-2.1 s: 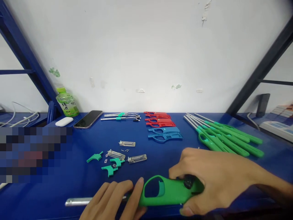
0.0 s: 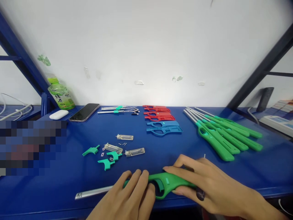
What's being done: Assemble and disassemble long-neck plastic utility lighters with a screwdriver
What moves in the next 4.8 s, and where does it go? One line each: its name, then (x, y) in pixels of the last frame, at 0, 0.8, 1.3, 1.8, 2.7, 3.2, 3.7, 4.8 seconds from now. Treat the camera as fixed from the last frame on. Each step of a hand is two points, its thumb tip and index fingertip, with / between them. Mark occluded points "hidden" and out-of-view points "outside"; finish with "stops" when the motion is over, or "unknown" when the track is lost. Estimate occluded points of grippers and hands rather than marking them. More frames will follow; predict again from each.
green lighter body shell: (166, 187) (166, 188) (163, 191) (171, 184) (169, 184) (171, 183) (171, 183) (163, 187)
green lighter cover shell: (170, 182) (171, 182) (175, 178) (181, 152) stops
metal lighter neck with wires: (103, 191) (105, 188) (97, 191) (102, 185) (85, 189) (106, 185) (102, 188) (78, 193)
dark-handled screwdriver: (201, 193) (203, 190) (209, 190) (212, 183) (210, 189) (215, 195) (219, 189) (187, 188)
clear fuel tank: hidden hidden hidden (182, 176) (178, 172) (180, 174) (186, 166) (155, 171)
teal lighter trigger: (160, 185) (161, 185) (160, 182) (161, 182) (138, 164) hidden hidden (136, 163)
left hand: (152, 203)/(152, 186) (154, 208)/(153, 188) (136, 184)/(150, 161) (139, 181)/(154, 178) (124, 173)/(138, 154) (143, 177)/(159, 171) (141, 176)/(156, 165) (131, 167)/(142, 173)
right hand: (176, 187)/(164, 172) (177, 189)/(166, 174) (183, 183)/(172, 168) (188, 175)/(174, 162) (187, 176)/(179, 169) (194, 181)/(183, 170) (198, 171)/(189, 163) (172, 174)/(160, 166)

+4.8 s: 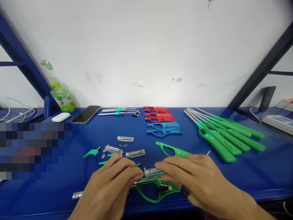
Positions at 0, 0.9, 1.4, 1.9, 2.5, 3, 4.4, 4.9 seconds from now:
green lighter body shell: (163, 189) (165, 186) (164, 185) (165, 185) (166, 184) (166, 181) (166, 181) (171, 191)
metal lighter neck with wires: (80, 195) (128, 187) (109, 188) (84, 190) (85, 193) (67, 190) (123, 112) (117, 115)
dark-handled screwdriver: (186, 190) (198, 189) (199, 197) (199, 198) (199, 197) (199, 196) (200, 195) (214, 207)
clear fuel tank: (154, 172) (166, 161) stops
left hand: (131, 169)/(142, 175) (125, 190)/(129, 182) unknown
right hand: (171, 175)/(160, 168) (171, 191)/(163, 167) (174, 190)/(170, 179) (175, 191)/(169, 179) (175, 191)/(168, 177) (177, 189)/(168, 174) (177, 187)/(168, 169) (188, 196)/(175, 178)

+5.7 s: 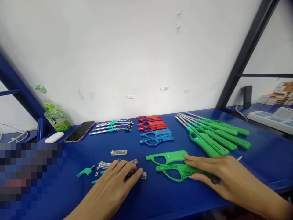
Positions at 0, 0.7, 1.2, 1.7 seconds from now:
green lighter body shell: (183, 172) (168, 150) (165, 145) (162, 141)
green lighter cover shell: (170, 157) (162, 143) (159, 139) (158, 136)
dark-handled screwdriver: (215, 179) (189, 151) (182, 146) (180, 144)
clear fuel tank: (139, 175) (132, 167) stops
left hand: (123, 175)/(143, 172) (117, 168)/(136, 164) stops
right hand: (192, 175)/(181, 163) (175, 151)/(171, 147) (171, 146)/(170, 144) (170, 142)/(165, 136)

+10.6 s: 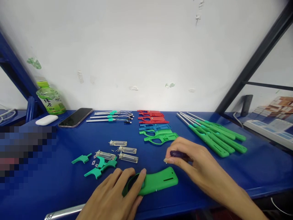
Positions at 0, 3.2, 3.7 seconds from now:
dark-handled screwdriver: (179, 155) (201, 200) (201, 201)
right hand: (164, 156)/(166, 162) (177, 188)/(161, 176) (177, 192)/(161, 177)

